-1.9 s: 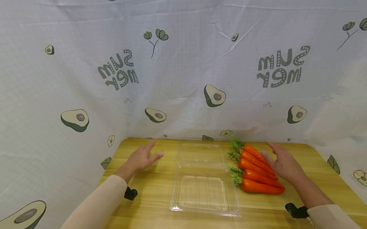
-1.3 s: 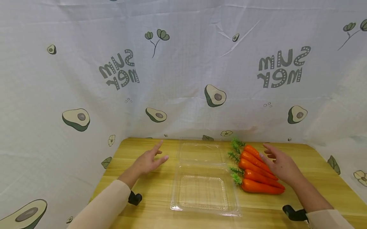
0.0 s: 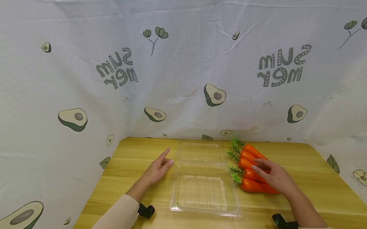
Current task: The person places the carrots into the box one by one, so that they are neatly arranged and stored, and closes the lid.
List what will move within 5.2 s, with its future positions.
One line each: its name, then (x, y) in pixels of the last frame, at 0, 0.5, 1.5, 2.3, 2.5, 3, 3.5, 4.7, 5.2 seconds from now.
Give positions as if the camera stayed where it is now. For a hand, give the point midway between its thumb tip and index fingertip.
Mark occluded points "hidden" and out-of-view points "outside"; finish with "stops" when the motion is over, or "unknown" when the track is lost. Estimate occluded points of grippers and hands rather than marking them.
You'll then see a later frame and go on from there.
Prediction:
orange carrot with green leaves: (258, 187) (258, 187) (258, 187) (257, 190) (257, 191) (258, 193) (259, 191) (251, 174) (241, 173)
left hand: (178, 155) (177, 156) (182, 157) (187, 162) stops
right hand: (260, 166) (259, 171) (255, 180) (253, 187) (255, 188) (257, 191) (260, 186) (253, 172) (245, 173)

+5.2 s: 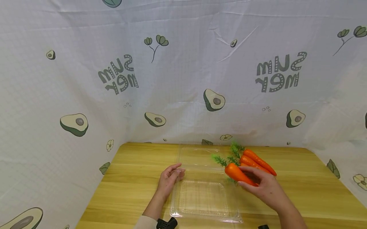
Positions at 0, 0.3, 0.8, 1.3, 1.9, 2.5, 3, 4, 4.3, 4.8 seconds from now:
orange carrot with green leaves: (241, 177) (234, 179) (222, 183) (216, 188) (210, 199) (207, 206) stops
right hand: (245, 178) (238, 179) (227, 185) (220, 190) (212, 202) (209, 210) (209, 211) (227, 189) (236, 183) (254, 176)

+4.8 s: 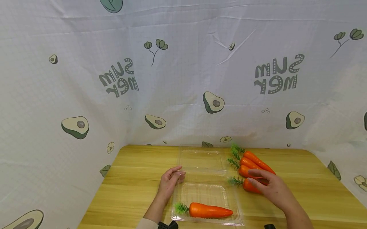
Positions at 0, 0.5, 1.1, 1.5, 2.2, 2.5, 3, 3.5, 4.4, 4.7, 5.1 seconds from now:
orange carrot with green leaves: (259, 188) (259, 188) (259, 188) (259, 188) (259, 190) (258, 190) (259, 188) (258, 181) (253, 178) (244, 177) (229, 182)
right hand: (254, 178) (261, 177) (262, 181) (262, 184) (259, 188) (259, 189) (261, 185) (262, 180) (257, 177) (247, 177) (232, 182)

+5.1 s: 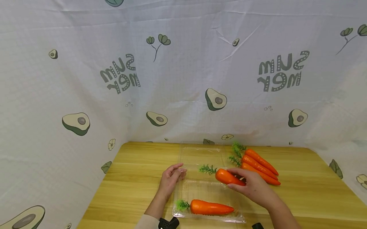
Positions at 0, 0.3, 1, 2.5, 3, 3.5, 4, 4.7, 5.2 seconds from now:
orange carrot with green leaves: (232, 180) (225, 183) (217, 187) (209, 196) stops
right hand: (234, 180) (227, 184) (218, 188) (208, 197) (208, 198) (214, 186) (226, 176) (240, 170) (248, 170)

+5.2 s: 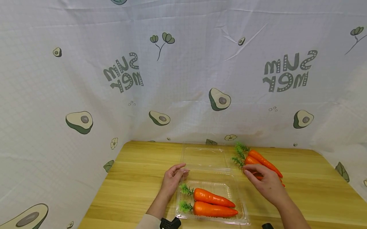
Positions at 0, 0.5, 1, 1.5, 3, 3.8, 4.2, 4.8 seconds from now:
orange carrot with green leaves: (259, 174) (259, 174) (259, 174) (258, 175) (255, 170) (252, 168) (248, 167) (243, 167)
right hand: (251, 172) (258, 170) (262, 170) (261, 171) (260, 169) (257, 166) (253, 167) (249, 167)

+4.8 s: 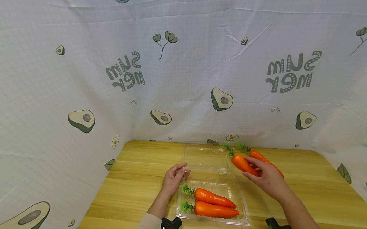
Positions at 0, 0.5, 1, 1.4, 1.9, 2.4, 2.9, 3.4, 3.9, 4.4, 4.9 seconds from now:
orange carrot with green leaves: (245, 167) (241, 169) (237, 171) (232, 175) (227, 177) (222, 180) (215, 185) (214, 187) stops
right hand: (250, 168) (246, 169) (242, 173) (237, 176) (233, 178) (226, 181) (218, 187) (215, 188) (216, 188) (216, 188) (223, 182)

